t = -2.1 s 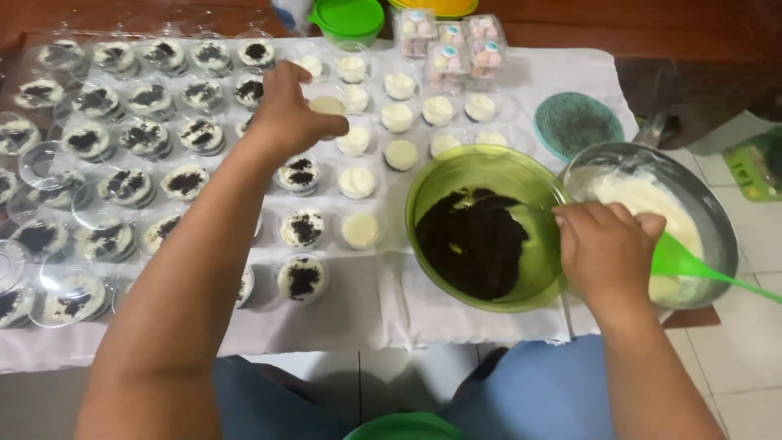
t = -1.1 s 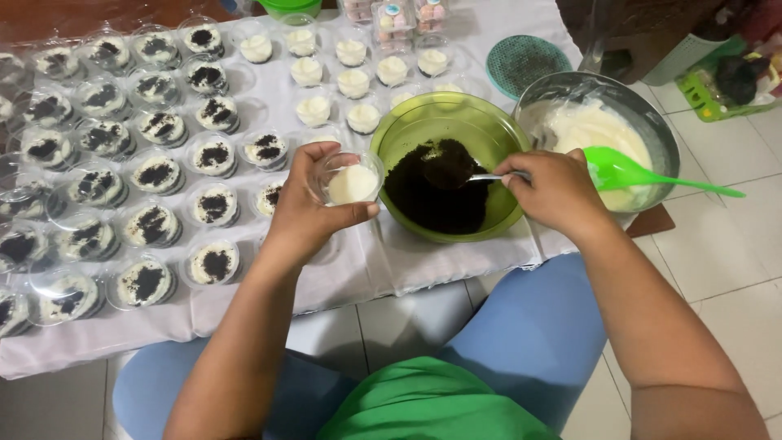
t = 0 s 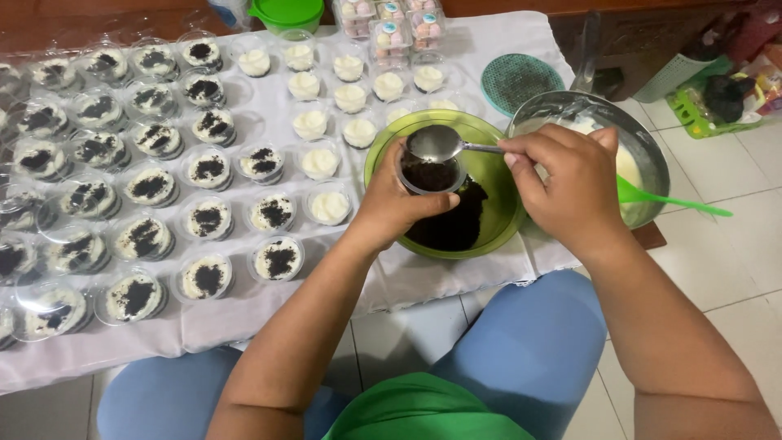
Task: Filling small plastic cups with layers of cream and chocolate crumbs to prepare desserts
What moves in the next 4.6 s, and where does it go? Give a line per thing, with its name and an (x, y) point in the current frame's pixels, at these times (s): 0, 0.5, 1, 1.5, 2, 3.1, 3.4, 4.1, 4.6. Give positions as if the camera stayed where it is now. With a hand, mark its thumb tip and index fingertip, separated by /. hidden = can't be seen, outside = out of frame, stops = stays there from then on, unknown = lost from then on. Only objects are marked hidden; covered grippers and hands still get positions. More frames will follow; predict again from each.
clear plastic dessert cup: (430, 170) (420, 173) (432, 181) (420, 177) (412, 178) (401, 184) (394, 191) (400, 150) (440, 142)
metal spoon: (470, 147) (525, 144) (473, 177) (457, 181) (449, 185) (471, 178) (487, 184) (483, 207) (483, 207)
green plastic ladle: (641, 196) (641, 196) (641, 196) (641, 196) (641, 196) (641, 196) (641, 196) (649, 183) (670, 103)
left hand: (452, 199)/(432, 144) (442, 207)/(413, 139) (456, 217)/(424, 140) (452, 197)/(396, 150) (445, 191)/(383, 156) (435, 198)/(367, 154) (426, 203)/(366, 161) (430, 174)/(387, 119) (464, 173)/(434, 106)
right hand: (510, 155)/(504, 151) (564, 151)/(557, 155) (515, 182)/(503, 175) (499, 187)/(488, 179) (491, 189)/(480, 181) (515, 186)/(507, 176) (518, 184)/(510, 182) (646, 185)/(657, 168) (653, 119)/(655, 125)

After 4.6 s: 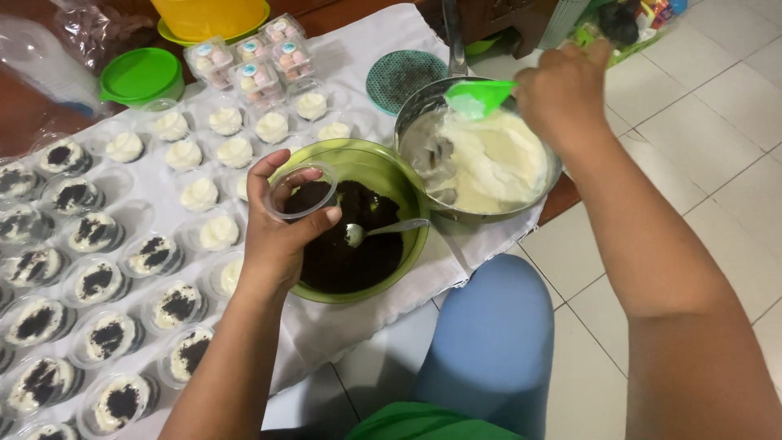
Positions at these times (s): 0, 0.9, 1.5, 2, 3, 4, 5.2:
clear plastic dessert cup: (302, 192) (318, 206) (319, 205) (337, 196) (433, 125) (439, 133) (443, 135)
green plastic ladle: (495, 93) (482, 156) (470, 168) (457, 154) (499, 70) (504, 60) (524, 63)
left hand: (335, 216)/(286, 156) (347, 230)/(302, 162) (349, 230)/(299, 162) (365, 222)/(318, 162) (460, 157)/(429, 92) (463, 150)/(434, 113) (469, 161)/(435, 117)
right hand: (522, 89)/(527, 94) (510, 145)/(513, 140) (500, 160)/(501, 156) (480, 156)/(481, 157) (540, 83)/(541, 81) (536, 82)/(545, 77) (548, 91)/(549, 84)

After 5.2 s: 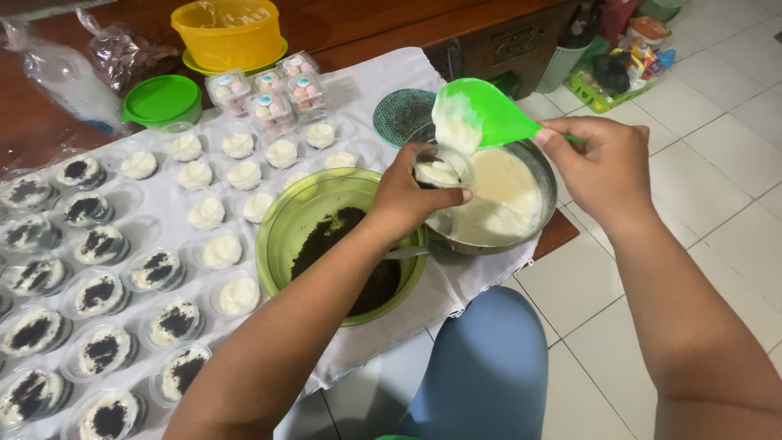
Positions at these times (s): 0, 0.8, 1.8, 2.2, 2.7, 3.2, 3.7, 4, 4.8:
clear plastic dessert cup: (442, 171) (440, 170) (449, 177) (373, 191) (334, 252) (270, 254) (283, 255) (305, 256) (306, 259)
metal spoon: (398, 254) (398, 254) (398, 254) (398, 254) (398, 254) (364, 256) (384, 212) (337, 228) (338, 231)
green plastic ladle: (511, 122) (505, 122) (497, 127) (525, 164) (469, 223) (515, 236) stops
left hand: (465, 197)/(435, 154) (465, 196)/(434, 151) (474, 209)/(445, 152) (402, 217)/(368, 168) (366, 276)/(317, 222) (299, 269)/(262, 237) (317, 274)/(259, 229) (333, 279)/(302, 226) (335, 283)/(297, 230)
right hand: (539, 137)/(540, 130) (532, 139)/(538, 135) (529, 144)/(520, 147) (552, 174)/(559, 173) (461, 220)/(463, 210) (399, 252)/(392, 253) (417, 213)/(418, 199) (385, 226)/(389, 214) (387, 232)/(387, 224)

